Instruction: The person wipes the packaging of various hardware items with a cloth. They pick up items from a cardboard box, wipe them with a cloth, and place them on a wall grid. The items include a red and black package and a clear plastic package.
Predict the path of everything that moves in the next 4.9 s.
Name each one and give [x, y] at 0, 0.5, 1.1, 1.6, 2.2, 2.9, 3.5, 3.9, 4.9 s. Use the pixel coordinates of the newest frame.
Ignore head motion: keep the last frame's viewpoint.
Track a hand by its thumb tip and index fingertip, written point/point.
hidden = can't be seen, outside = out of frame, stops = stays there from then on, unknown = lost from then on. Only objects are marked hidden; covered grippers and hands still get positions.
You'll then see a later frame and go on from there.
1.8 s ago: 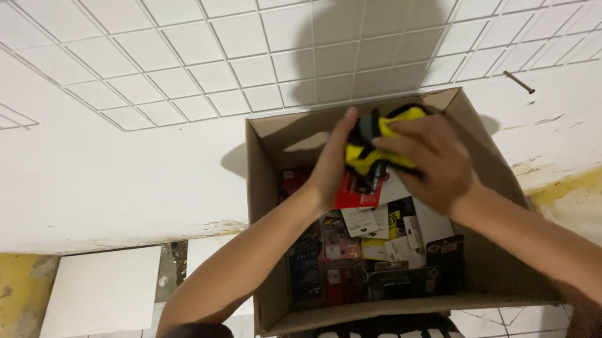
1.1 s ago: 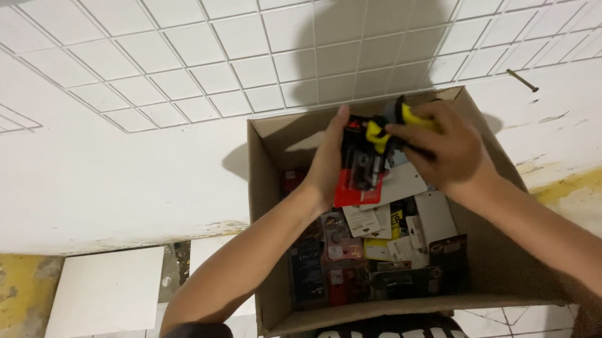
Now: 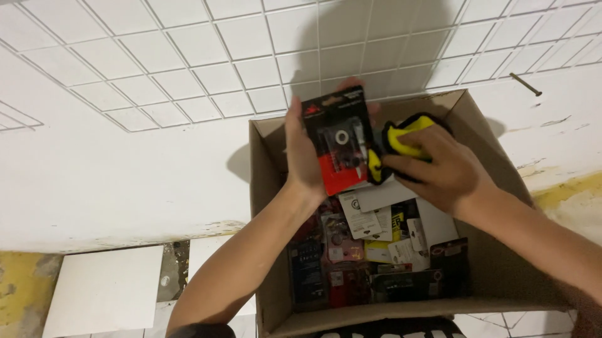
red and black blister package: [339, 141] [336, 137] [342, 138] [347, 144] [351, 154] [342, 152] [345, 152] [348, 161] [351, 157]
yellow and black cloth: [406, 144] [386, 161] [390, 151] [383, 164] [387, 174] [403, 144] [402, 134] [376, 145] [375, 111]
left hand: [296, 95]/[358, 79] [289, 104]/[337, 77] [291, 100]/[341, 83] [311, 104]/[351, 94] [325, 107]/[361, 112] [314, 102]/[348, 112] [318, 103]/[342, 116] [339, 100]/[364, 123] [339, 106]/[363, 126]
right hand: [400, 174]/[391, 157] [387, 188]/[373, 171] [394, 174]/[391, 159] [390, 191]/[377, 176] [380, 197]/[370, 184] [396, 161]/[394, 150] [404, 144]/[397, 129] [388, 161]/[366, 153] [372, 137]/[354, 133]

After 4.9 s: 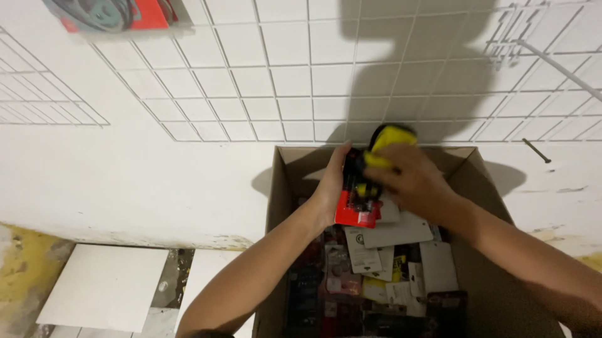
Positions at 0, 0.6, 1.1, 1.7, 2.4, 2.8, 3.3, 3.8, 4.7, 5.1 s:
red and black blister package: [358, 190] [355, 200] [356, 184] [362, 185] [359, 168] [372, 185] [368, 176] [374, 183] [372, 180] [369, 179]
yellow and black cloth: [386, 152] [373, 170] [371, 197] [406, 134] [377, 175] [392, 152] [382, 172] [385, 189] [387, 181] [412, 153]
left hand: [353, 143]/[374, 163] [357, 141]/[380, 164] [343, 136]/[372, 158] [370, 150]/[367, 157] [354, 137]/[381, 147] [351, 149]/[391, 158] [358, 140]/[387, 159] [357, 137]/[403, 164] [370, 149]/[398, 178] [359, 138]/[393, 158]
right hand: [381, 175]/[364, 169] [358, 210]/[352, 186] [365, 223]/[353, 224] [407, 148]/[400, 136] [364, 209]/[366, 163] [389, 183]/[378, 152] [360, 199]/[374, 187] [367, 217]/[354, 209] [380, 201]/[366, 205] [392, 175]/[409, 154]

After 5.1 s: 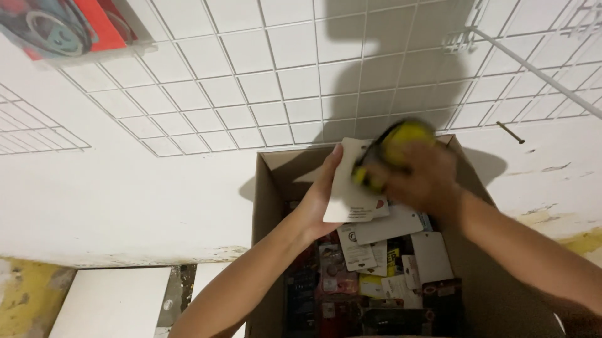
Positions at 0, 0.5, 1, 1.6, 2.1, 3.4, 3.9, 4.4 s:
red and black blister package: [354, 181] [355, 180] [357, 185] [362, 198] [355, 202] [355, 196] [351, 182] [354, 182]
yellow and black cloth: [395, 150] [370, 197] [359, 215] [381, 149] [379, 170] [381, 166] [366, 213] [371, 195]
left hand: [339, 142]/[376, 157] [328, 144]/[364, 161] [340, 152]/[373, 161] [347, 158]/[382, 170] [347, 166]/[379, 179] [352, 162]/[370, 180] [342, 159]/[364, 175] [331, 152]/[369, 170]
right hand: [378, 174]/[392, 152] [350, 233]/[357, 226] [342, 251]/[333, 247] [382, 168]/[366, 148] [364, 197]/[357, 165] [369, 190]/[360, 178] [349, 251]/[339, 237] [354, 221]/[344, 216]

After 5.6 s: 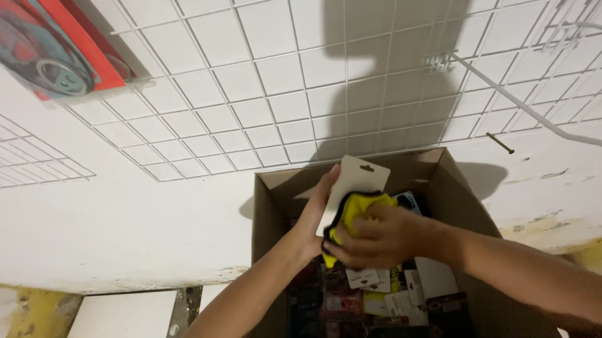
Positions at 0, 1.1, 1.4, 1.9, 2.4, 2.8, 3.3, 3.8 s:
red and black blister package: [351, 196] [365, 188] [356, 195] [354, 197] [354, 189] [355, 199] [351, 184] [356, 191]
yellow and black cloth: [356, 218] [427, 133] [375, 157] [369, 155] [377, 143] [375, 158] [383, 140] [387, 146]
left hand: [330, 171]/[365, 187] [339, 170]/[335, 162] [335, 164]/[349, 163] [325, 158]/[360, 165] [324, 155]/[356, 164] [333, 156]/[365, 169] [316, 143]/[355, 163] [324, 151]/[351, 166]
right hand: [342, 246]/[327, 244] [413, 139]/[419, 111] [357, 174]/[337, 167] [364, 174]/[336, 165] [371, 163]/[351, 165] [354, 193]/[347, 185] [373, 165]/[358, 167] [372, 176]/[356, 172]

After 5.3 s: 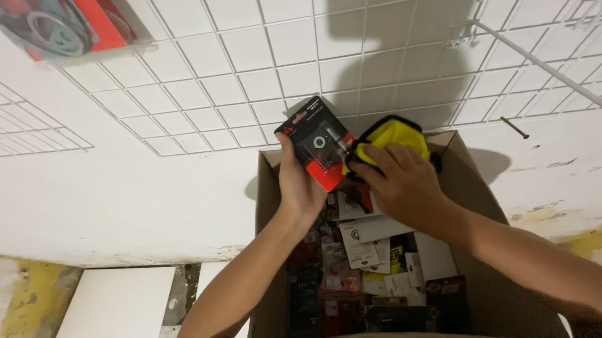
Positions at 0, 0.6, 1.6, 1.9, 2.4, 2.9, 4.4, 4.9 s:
red and black blister package: [319, 144] [326, 148] [336, 167] [352, 185] [352, 187] [355, 184] [353, 179] [351, 175]
yellow and black cloth: [390, 146] [371, 171] [373, 157] [375, 147] [379, 153] [380, 144] [396, 132] [396, 134]
left hand: [268, 131]/[311, 120] [278, 134]/[317, 125] [298, 125]/[352, 137] [329, 141]/[369, 158] [329, 143]/[373, 158] [332, 139]/[369, 154] [322, 132]/[372, 151] [324, 134]/[367, 150]
right hand: [370, 166]/[355, 162] [356, 194]/[337, 190] [364, 186]/[343, 184] [346, 191]/[351, 151] [349, 178]/[330, 169] [359, 167]/[338, 161] [379, 160]/[359, 154] [381, 160]/[362, 154]

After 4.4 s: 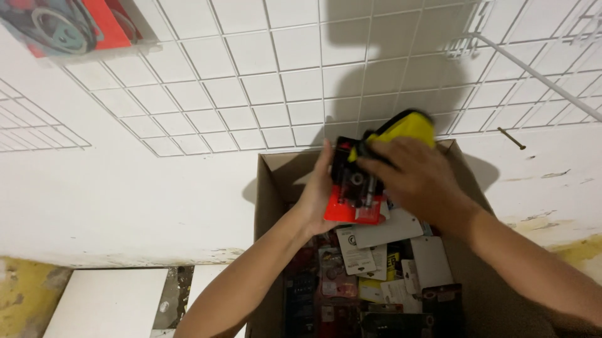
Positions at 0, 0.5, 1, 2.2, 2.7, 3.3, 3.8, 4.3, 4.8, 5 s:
red and black blister package: [357, 181] [354, 178] [353, 177] [339, 177] [338, 180] [340, 186] [344, 187] [334, 180] [335, 180] [343, 182]
yellow and black cloth: [400, 136] [401, 138] [370, 156] [356, 175] [357, 171] [358, 163] [364, 154] [349, 183] [349, 189] [360, 155]
left hand: [327, 134]/[375, 154] [329, 136]/[370, 154] [348, 146]/[367, 150] [312, 140]/[341, 144] [314, 138]/[345, 150] [323, 146]/[339, 148] [323, 149]/[344, 151] [310, 145]/[330, 145] [307, 141]/[343, 149] [317, 143]/[352, 154]
right hand: [382, 163]/[363, 157] [385, 163]/[366, 157] [355, 189]/[354, 131] [367, 187]/[351, 190] [364, 188]/[349, 187] [359, 181]/[351, 180] [357, 180]/[348, 170] [353, 199]/[340, 200] [350, 201]/[345, 210] [357, 176]/[352, 171]

